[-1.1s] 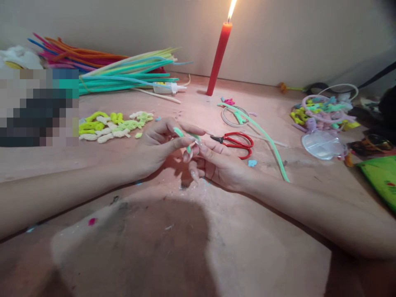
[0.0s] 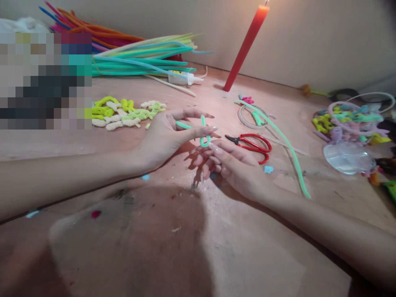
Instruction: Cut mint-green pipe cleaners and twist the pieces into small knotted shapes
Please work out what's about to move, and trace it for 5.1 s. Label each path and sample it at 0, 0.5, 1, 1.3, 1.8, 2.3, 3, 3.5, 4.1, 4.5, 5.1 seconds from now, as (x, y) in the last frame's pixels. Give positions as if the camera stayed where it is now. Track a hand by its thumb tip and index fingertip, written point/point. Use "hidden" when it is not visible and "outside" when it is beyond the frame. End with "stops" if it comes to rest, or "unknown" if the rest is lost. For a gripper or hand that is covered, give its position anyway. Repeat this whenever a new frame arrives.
short mint-green pipe cleaner piece: (205, 139) (204, 147) (206, 143) (206, 151) (203, 157) (218, 142) (216, 141) (210, 132) (212, 136) stops
left hand: (218, 127)/(208, 118) (222, 139)/(208, 133) (223, 133)/(210, 125) (218, 144)/(216, 129) (217, 148)/(220, 135) (220, 139)/(218, 107) (223, 137)/(203, 112) (220, 119)/(200, 129) (216, 126)/(203, 142) (213, 132)/(209, 142) (207, 141)/(209, 147)
right hand: (206, 142)/(201, 151) (197, 152)/(206, 169) (191, 143)/(204, 166) (188, 158)/(215, 177) (190, 176)/(203, 185) (209, 141)/(221, 166) (214, 129)/(218, 158) (208, 133)/(218, 158) (208, 135)/(218, 161) (209, 131)/(215, 151) (204, 136)/(210, 157)

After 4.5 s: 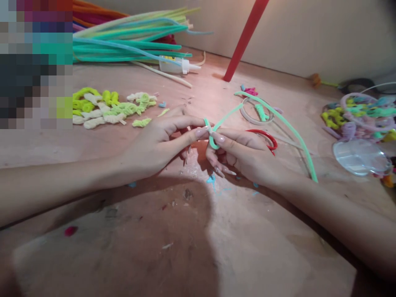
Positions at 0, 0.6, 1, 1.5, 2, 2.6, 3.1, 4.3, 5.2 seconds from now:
short mint-green pipe cleaner piece: (213, 132) (212, 135) (209, 138) (211, 139) (219, 136) (217, 137) (210, 141) (209, 144) (208, 147)
left hand: (210, 130)/(205, 142) (203, 141)/(206, 148) (219, 128)/(214, 150) (218, 143)/(210, 160) (217, 153)/(204, 141) (208, 148)/(201, 164) (197, 157)/(190, 164) (199, 151)/(194, 161) (195, 147)/(190, 153)
right hand: (205, 131)/(212, 153) (200, 136)/(207, 160) (200, 146)/(205, 172) (206, 146)/(201, 166) (206, 120)/(204, 151) (200, 131)/(203, 149) (194, 129)/(214, 162) (206, 131)/(218, 158) (200, 138)/(215, 162)

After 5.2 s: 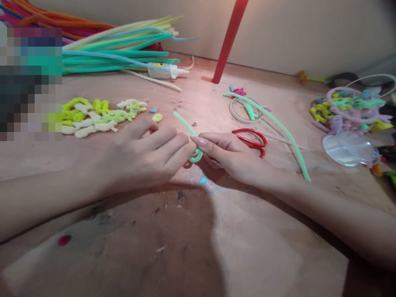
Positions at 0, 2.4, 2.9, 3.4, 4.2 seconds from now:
short mint-green pipe cleaner piece: (196, 148) (200, 153) (205, 152) (199, 152) (202, 156)
left hand: (185, 149)/(181, 155) (194, 153)/(188, 168) (204, 148)/(193, 168) (218, 147)/(196, 164) (213, 148)/(194, 160)
right hand: (185, 141)/(204, 163) (192, 137)/(195, 167) (198, 136)/(199, 170) (194, 143)/(195, 169) (190, 130)/(207, 165)

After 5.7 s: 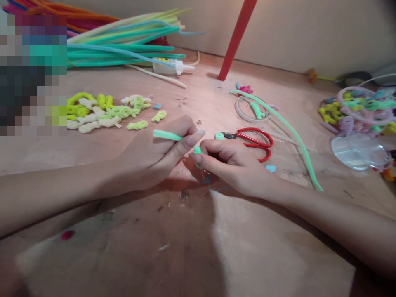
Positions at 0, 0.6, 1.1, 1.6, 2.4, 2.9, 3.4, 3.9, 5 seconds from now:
short mint-green pipe cleaner piece: (196, 150) (193, 150) (195, 151) (197, 149) (201, 152) (201, 151) (208, 148) (202, 145) (203, 147)
left hand: (208, 131)/(183, 151) (210, 132)/(185, 154) (208, 137)/(189, 153) (204, 130)/(180, 152) (194, 145)/(191, 150) (195, 164)/(189, 158) (191, 153)/(189, 153) (193, 158)/(190, 147) (192, 153)/(193, 153)
right hand: (179, 156)/(206, 175) (178, 157)/(199, 172) (181, 154)/(196, 170) (183, 158)/(195, 171) (196, 135)/(195, 138) (192, 141)/(195, 138) (204, 129)/(202, 127) (198, 137)/(195, 131) (191, 136)/(211, 162)

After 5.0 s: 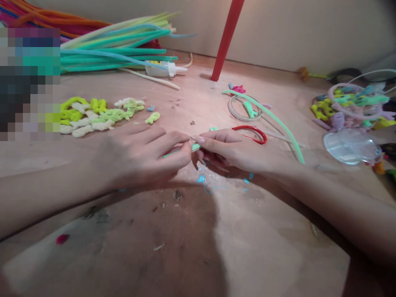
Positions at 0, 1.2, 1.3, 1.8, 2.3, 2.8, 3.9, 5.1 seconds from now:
short mint-green pipe cleaner piece: (196, 147) (193, 144) (194, 140) (191, 149) (192, 139) (188, 140) (184, 147) (189, 140)
right hand: (182, 136)/(203, 162) (189, 129)/(215, 155) (190, 127)/(213, 154) (187, 138)/(210, 164) (184, 132)/(212, 151) (187, 137)/(204, 157) (186, 152)/(199, 163) (186, 142)/(194, 155)

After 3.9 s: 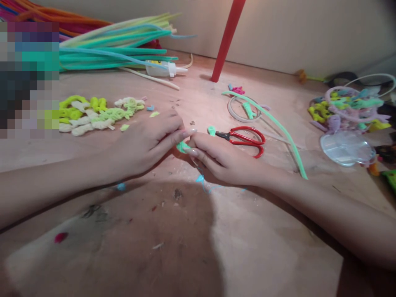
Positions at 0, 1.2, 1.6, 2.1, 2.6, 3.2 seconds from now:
short mint-green pipe cleaner piece: (184, 147) (189, 140) (187, 138) (189, 151) (186, 160) (187, 150)
left hand: (189, 132)/(174, 146) (192, 135)/(171, 152) (195, 131)/(170, 155) (184, 160)/(180, 156) (184, 169)/(173, 157) (187, 155)/(174, 153)
right hand: (185, 152)/(198, 162) (186, 142)/(193, 155) (184, 141)/(188, 150) (189, 150)/(196, 160) (182, 162)/(195, 167) (184, 147)/(191, 158)

